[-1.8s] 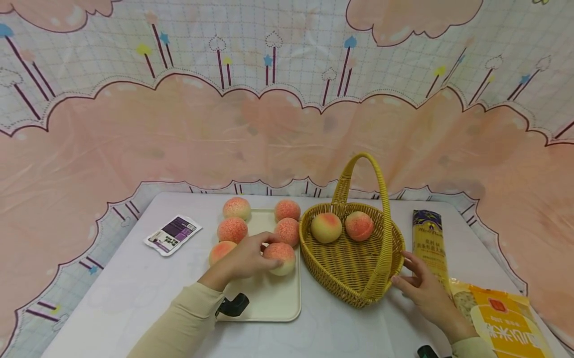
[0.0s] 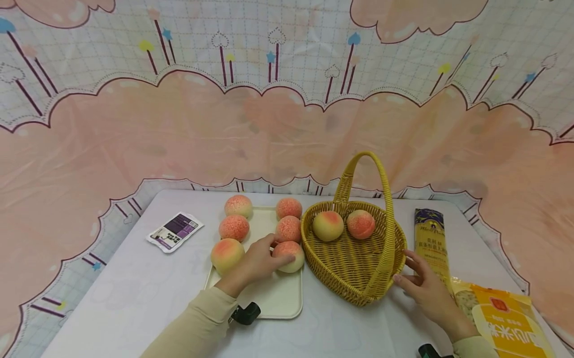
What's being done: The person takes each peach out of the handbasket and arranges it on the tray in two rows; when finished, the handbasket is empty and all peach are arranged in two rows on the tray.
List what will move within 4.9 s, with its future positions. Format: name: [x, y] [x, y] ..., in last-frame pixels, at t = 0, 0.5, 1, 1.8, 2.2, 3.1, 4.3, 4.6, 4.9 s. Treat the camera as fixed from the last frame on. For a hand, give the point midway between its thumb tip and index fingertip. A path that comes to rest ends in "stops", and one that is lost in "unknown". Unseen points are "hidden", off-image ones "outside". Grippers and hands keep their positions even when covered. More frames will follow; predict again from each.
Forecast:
yellow peach with red blush: [328, 226] [328, 226] [328, 226] [329, 225] [330, 225] [338, 238] [341, 244] [344, 243] [345, 235]
left hand: [283, 249] [282, 247] [289, 230] [329, 217] [333, 216] [337, 228] [339, 241] [340, 239] [342, 233]

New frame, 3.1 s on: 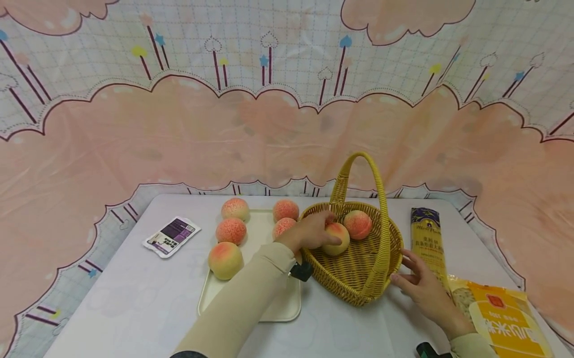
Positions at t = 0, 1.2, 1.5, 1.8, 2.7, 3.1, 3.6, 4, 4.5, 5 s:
yellow peach with red blush: [335, 239] [338, 245] [341, 243] [342, 236] [293, 226] [267, 231] [239, 246] [224, 258] [218, 268] [216, 286]
left hand: [333, 229] [336, 241] [337, 239] [338, 234] [290, 221] [265, 227] [235, 240] [221, 252] [213, 267] [212, 281]

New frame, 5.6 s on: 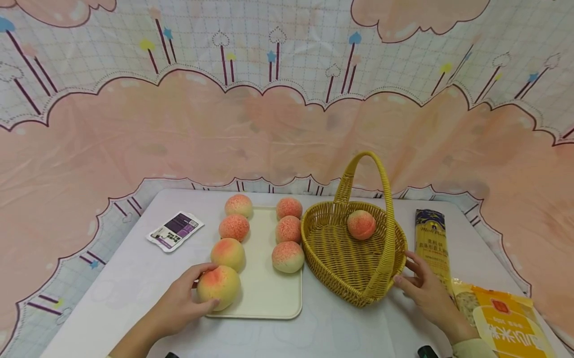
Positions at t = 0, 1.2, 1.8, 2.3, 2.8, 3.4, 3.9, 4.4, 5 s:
left hand: [214, 282] [213, 285] [216, 287] [214, 288] [214, 288] [212, 287] [212, 288] [222, 263] [297, 227]

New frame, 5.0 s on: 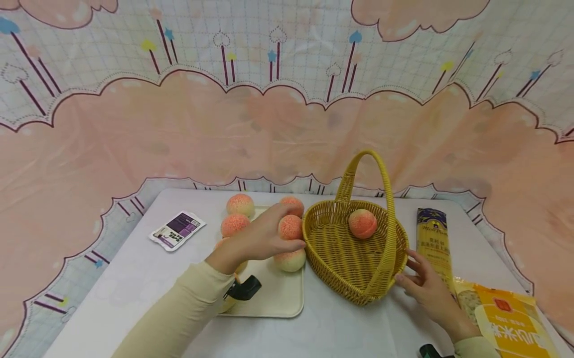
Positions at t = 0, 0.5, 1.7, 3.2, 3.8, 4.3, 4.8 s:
red-pink peach with pale base: [362, 224] [362, 224] [363, 226] [356, 233] [357, 238] [358, 238] [348, 225]
left hand: [298, 225] [344, 213] [358, 222] [350, 227] [350, 235] [352, 232] [344, 220]

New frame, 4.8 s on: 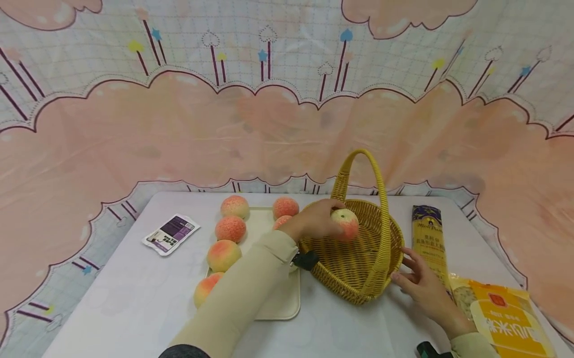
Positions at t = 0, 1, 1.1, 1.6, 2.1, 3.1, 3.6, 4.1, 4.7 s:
red-pink peach with pale base: [343, 225] [300, 229] [295, 231] [280, 246] [272, 259] [275, 289] [278, 295] [279, 295] [283, 297]
left hand: [339, 219] [296, 226] [290, 228] [274, 241] [265, 256] [268, 287] [274, 294] stops

